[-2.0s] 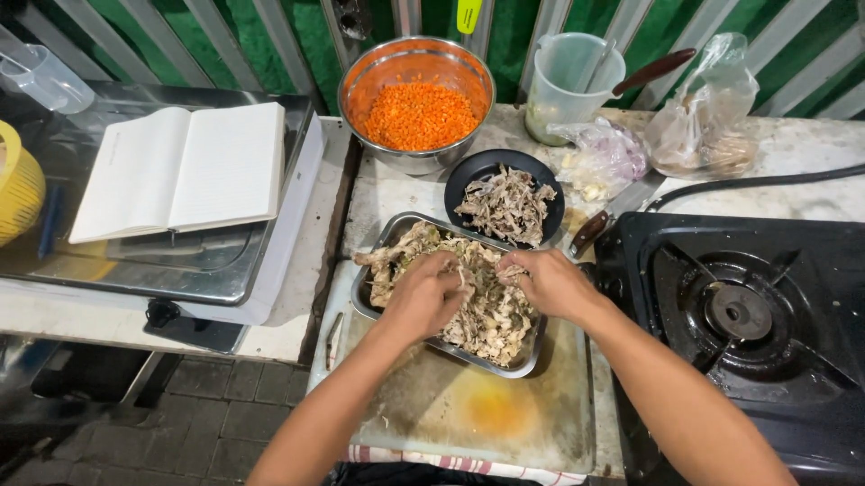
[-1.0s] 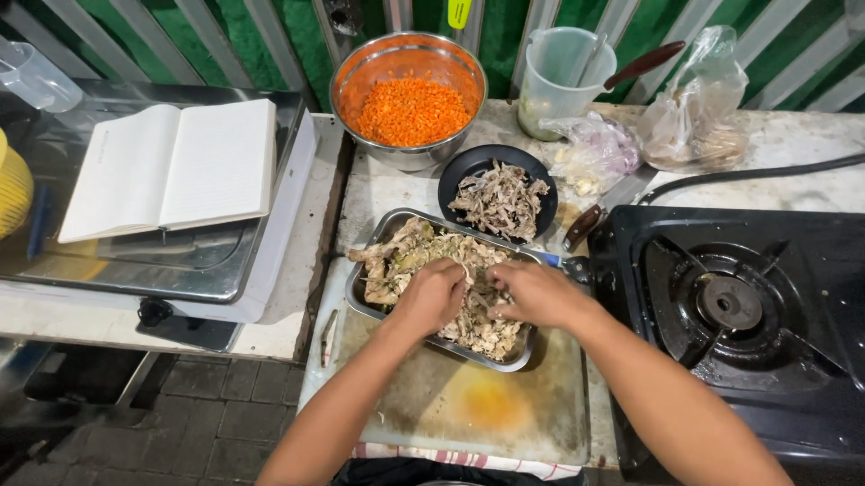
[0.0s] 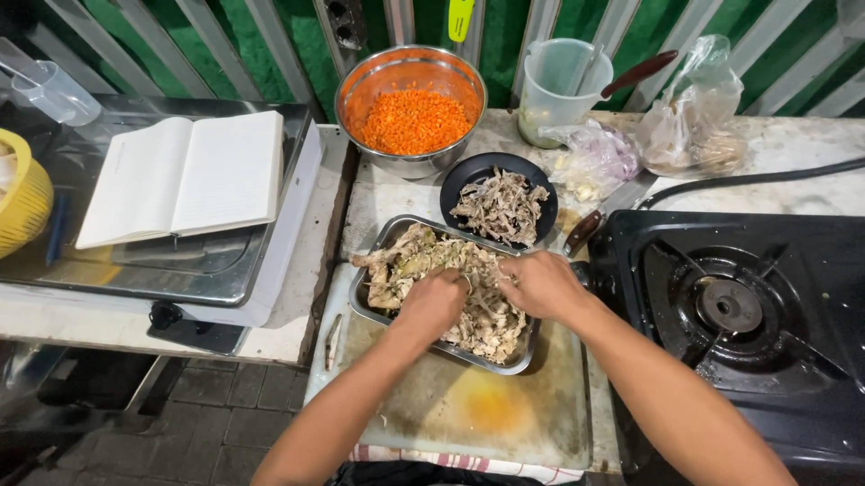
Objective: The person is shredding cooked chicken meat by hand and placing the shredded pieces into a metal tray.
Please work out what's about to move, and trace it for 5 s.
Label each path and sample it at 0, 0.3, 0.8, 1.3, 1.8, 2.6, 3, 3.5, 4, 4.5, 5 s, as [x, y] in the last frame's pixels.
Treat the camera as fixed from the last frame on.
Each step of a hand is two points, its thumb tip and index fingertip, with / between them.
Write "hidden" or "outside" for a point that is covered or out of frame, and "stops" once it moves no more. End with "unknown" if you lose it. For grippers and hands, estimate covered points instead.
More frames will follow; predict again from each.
small piece of cooked chicken: [489, 279] [480, 280] [449, 296] [478, 285] [489, 273] [484, 272] [482, 269] [485, 273] [485, 276] [485, 281] [481, 275]
left hand: [462, 299]/[461, 298] [473, 285]/[470, 278] [434, 324]/[432, 297] [440, 309]/[427, 293] [482, 294]/[486, 276] [483, 283]/[482, 277] [463, 287]/[463, 279] [477, 289]/[472, 269] [457, 278]/[461, 274] [473, 290]/[469, 285] [456, 282]/[454, 285]
right hand: [503, 290]/[506, 287] [508, 308]/[500, 291] [470, 318]/[459, 297] [498, 288]/[482, 282] [495, 271]/[490, 271] [492, 295]/[488, 278] [492, 263]/[486, 255] [492, 271]/[501, 253] [494, 284]/[491, 261] [483, 282]/[482, 280] [510, 276]/[481, 266]

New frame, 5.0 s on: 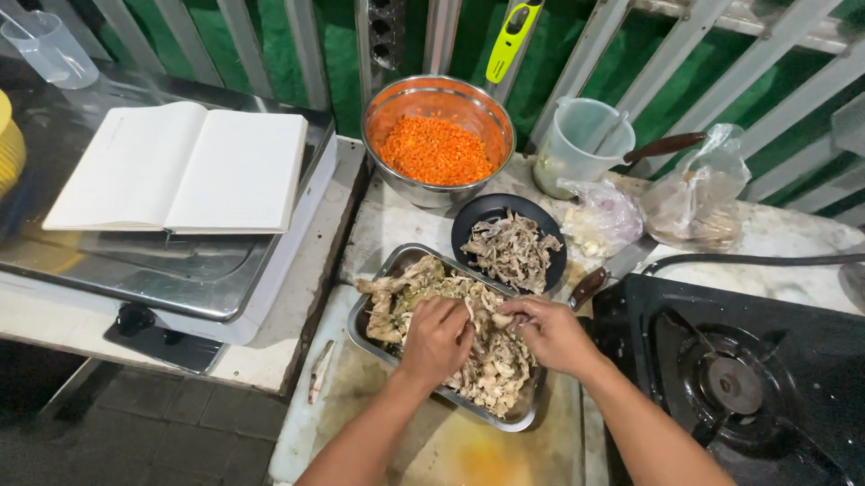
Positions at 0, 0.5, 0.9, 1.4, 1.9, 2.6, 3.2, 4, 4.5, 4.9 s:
chunk of cooked chicken with skin: hidden hidden hidden hidden hidden [485, 325] [508, 309] [473, 310] [448, 317] [492, 317]
left hand: [469, 322]/[466, 326] [456, 321]/[457, 325] [428, 347]/[418, 331] [436, 345]/[426, 331] [446, 361]/[437, 351] [496, 348]/[487, 324] [528, 319]/[521, 298] [460, 311]/[456, 313] [438, 323]/[442, 306] [491, 324]/[487, 309]
right hand: [528, 325]/[500, 310] [515, 324]/[508, 330] [503, 333]/[495, 326] [494, 343]/[485, 338] [501, 350]/[491, 346] [491, 335]/[476, 309] [510, 319]/[502, 295] [520, 292]/[523, 290] [480, 363]/[480, 343] [500, 321]/[502, 301]

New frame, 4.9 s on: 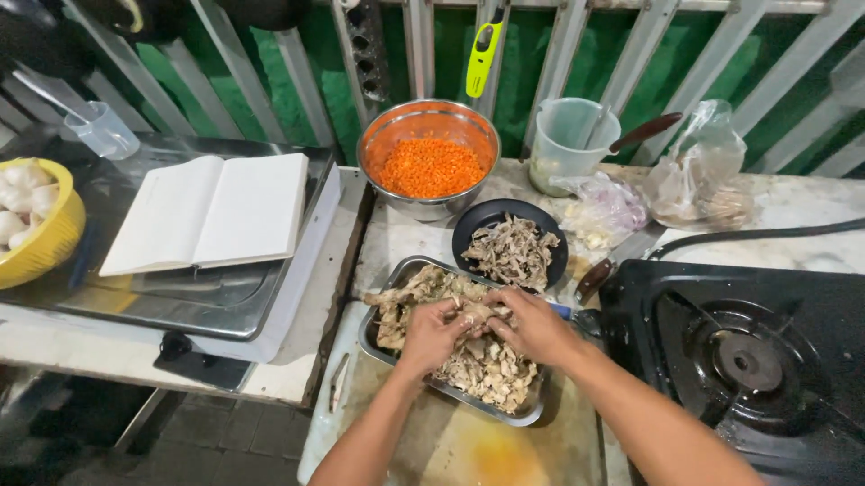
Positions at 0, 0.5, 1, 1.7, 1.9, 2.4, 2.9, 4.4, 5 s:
left hand: [477, 319]/[475, 306] [473, 307]/[461, 326] [467, 319]/[474, 323] [469, 325]/[462, 339] [472, 323]/[460, 339] [470, 321]/[458, 344] [469, 320]/[455, 342] [457, 311]/[459, 308] [482, 317]/[477, 309]

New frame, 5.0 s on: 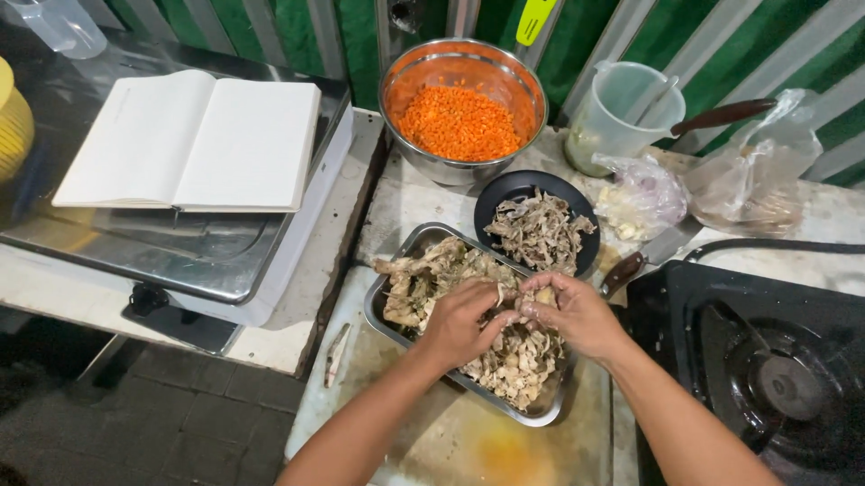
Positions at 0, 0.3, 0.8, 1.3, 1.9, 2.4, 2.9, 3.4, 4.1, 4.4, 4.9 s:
chunk of cooked chicken with skin: [532, 300] [525, 304] [520, 302] [527, 300] [515, 302] [524, 309] [523, 308] [519, 311] [528, 316] stops
left hand: [519, 310]/[513, 299] [513, 311]/[498, 317] [503, 305]/[494, 315] [512, 317]/[498, 318] [513, 307]/[500, 309] [505, 308]/[497, 315] [505, 314]/[506, 316] [502, 321]/[500, 317] [507, 322]/[501, 323] [515, 319]/[518, 305] [512, 320]/[509, 319]
right hand: [524, 310]/[522, 287] [521, 305]/[523, 294] [526, 294]/[524, 287] [533, 291]/[524, 285] [515, 301]/[509, 297] [514, 316]/[512, 302] [519, 314]/[519, 310] [511, 331]/[516, 311] [510, 319]/[514, 316] [520, 316]/[525, 313] [521, 315]/[523, 317]

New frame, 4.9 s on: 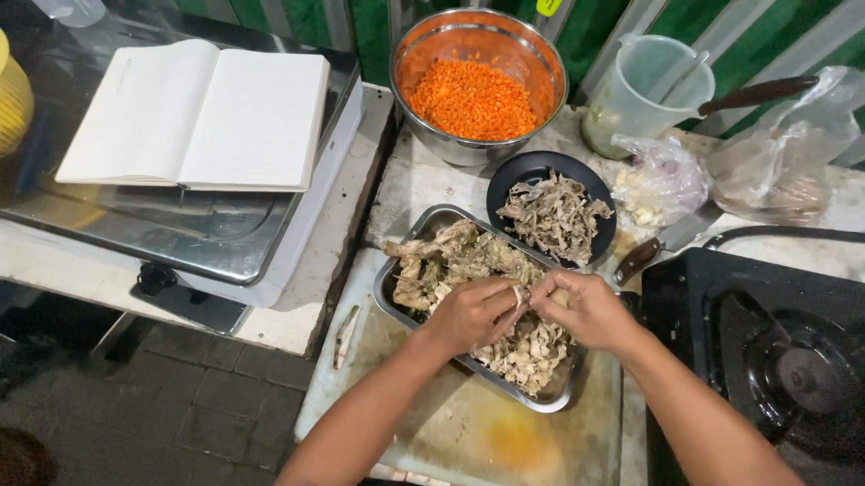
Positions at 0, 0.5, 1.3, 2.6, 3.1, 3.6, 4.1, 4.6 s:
left hand: [522, 303]/[519, 303] [521, 311]/[511, 316] [522, 298]/[518, 296] [498, 299]/[490, 293] [509, 303]/[491, 306] [507, 296]/[491, 303] [506, 300]/[495, 301] [515, 306]/[519, 286]
right hand: [533, 299]/[535, 301] [525, 309]/[532, 301] [541, 305]/[541, 294] [599, 178]/[589, 171] outside outside/[287, 451] [542, 328]/[536, 302] [535, 309]/[519, 280]

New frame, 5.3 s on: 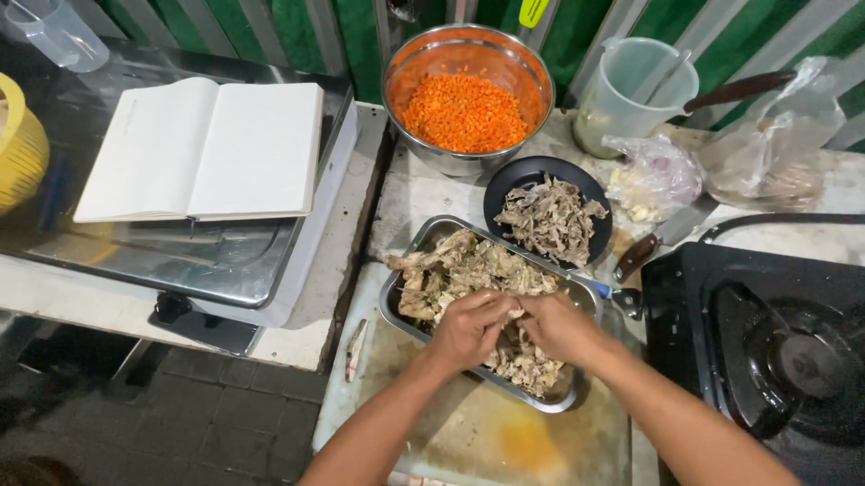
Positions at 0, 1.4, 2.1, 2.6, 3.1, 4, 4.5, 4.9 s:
left hand: [509, 311]/[522, 306] [507, 311]/[517, 294] [511, 308]/[509, 293] [507, 301]/[508, 292] [505, 303]/[509, 300] [517, 332]/[510, 307] [513, 323]/[519, 294] [500, 305]/[511, 287]
right hand: [523, 331]/[510, 327] [517, 312]/[527, 312] [536, 308]/[519, 273] [522, 311]/[509, 299] [517, 303]/[516, 302] [552, 314]/[544, 304] [528, 311]/[532, 304] [547, 311]/[554, 313]

